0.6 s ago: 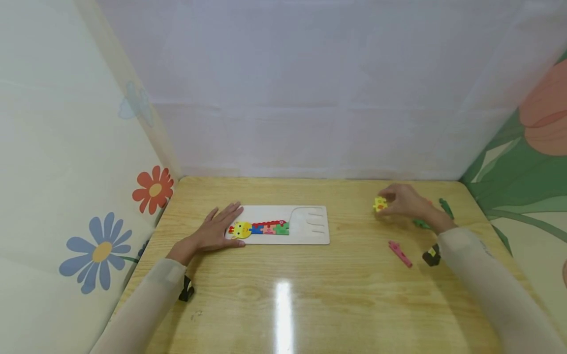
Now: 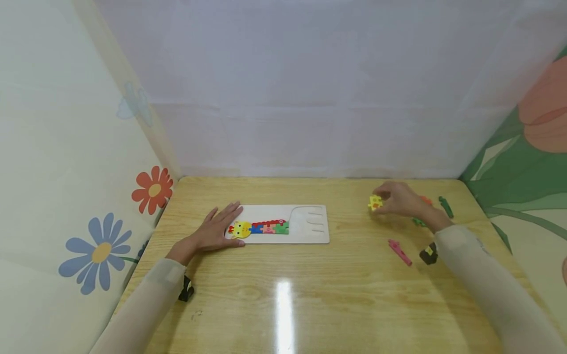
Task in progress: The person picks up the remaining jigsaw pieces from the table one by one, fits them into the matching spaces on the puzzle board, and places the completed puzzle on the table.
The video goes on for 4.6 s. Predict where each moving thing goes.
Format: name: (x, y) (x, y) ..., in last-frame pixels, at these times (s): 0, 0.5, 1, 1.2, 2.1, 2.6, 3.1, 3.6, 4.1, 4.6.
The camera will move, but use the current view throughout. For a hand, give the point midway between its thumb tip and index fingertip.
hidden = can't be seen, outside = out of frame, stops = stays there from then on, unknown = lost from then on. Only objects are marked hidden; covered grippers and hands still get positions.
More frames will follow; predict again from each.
yellow puzzle piece: (376, 203) (371, 204) (364, 204) (362, 205) (351, 206) (345, 208) (337, 210) (332, 211) (324, 215) (315, 219)
right hand: (364, 204) (359, 204) (353, 206) (350, 206) (339, 208) (333, 210) (327, 212) (321, 214) (312, 217) (304, 220)

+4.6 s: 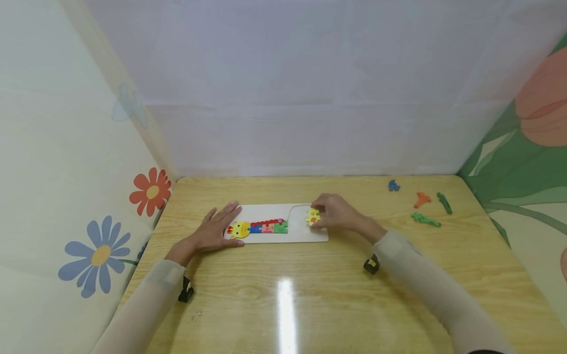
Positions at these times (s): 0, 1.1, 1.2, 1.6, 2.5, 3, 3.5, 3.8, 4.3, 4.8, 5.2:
yellow puzzle piece: (314, 217) (301, 222) (300, 221) (296, 222) (293, 223) stops
right hand: (302, 219) (290, 224) (289, 224) (285, 225) stops

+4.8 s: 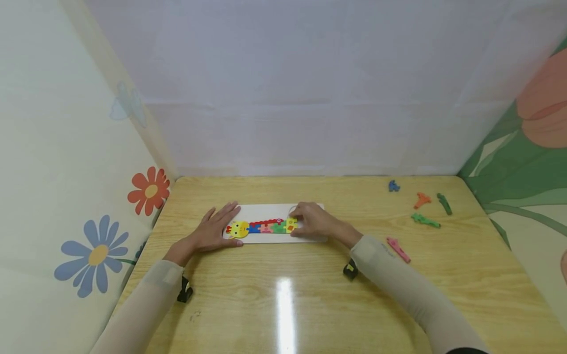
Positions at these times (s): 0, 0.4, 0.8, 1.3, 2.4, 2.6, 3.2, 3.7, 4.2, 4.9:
right hand: (281, 227) (280, 226) (281, 226) (286, 224) (306, 219) (313, 216) (325, 212) (338, 207) (349, 202) (363, 196)

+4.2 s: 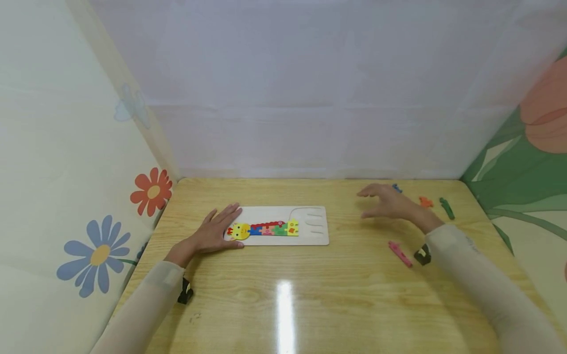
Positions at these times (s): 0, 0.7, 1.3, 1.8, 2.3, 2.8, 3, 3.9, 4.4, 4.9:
right hand: (350, 205) (365, 199) (376, 193) (382, 192) (385, 192) (384, 192) (383, 192) (382, 195) stops

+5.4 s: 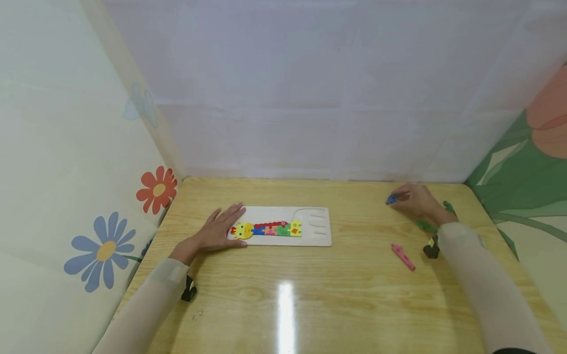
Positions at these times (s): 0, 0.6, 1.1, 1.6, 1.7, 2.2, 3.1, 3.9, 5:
blue puzzle piece: (392, 200) (385, 198) (380, 198) (373, 199) (372, 199) (366, 200) (356, 202) (343, 204) (325, 206)
right hand: (382, 200) (375, 200) (371, 200) (364, 200) (363, 201) (357, 201) (346, 204) (334, 207) (316, 209)

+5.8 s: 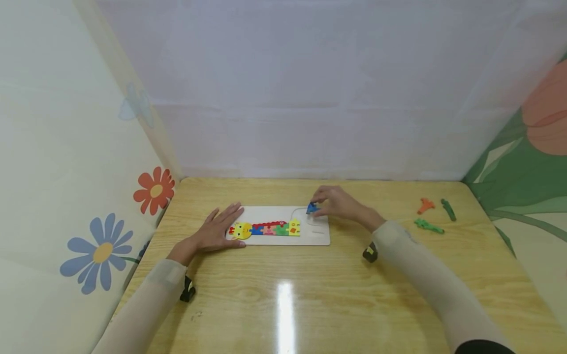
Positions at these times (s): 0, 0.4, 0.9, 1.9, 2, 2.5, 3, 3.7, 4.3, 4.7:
blue puzzle piece: (312, 208) (308, 209) (303, 210) (296, 214) stops
right hand: (302, 211) (299, 212) (294, 213) (286, 215) stops

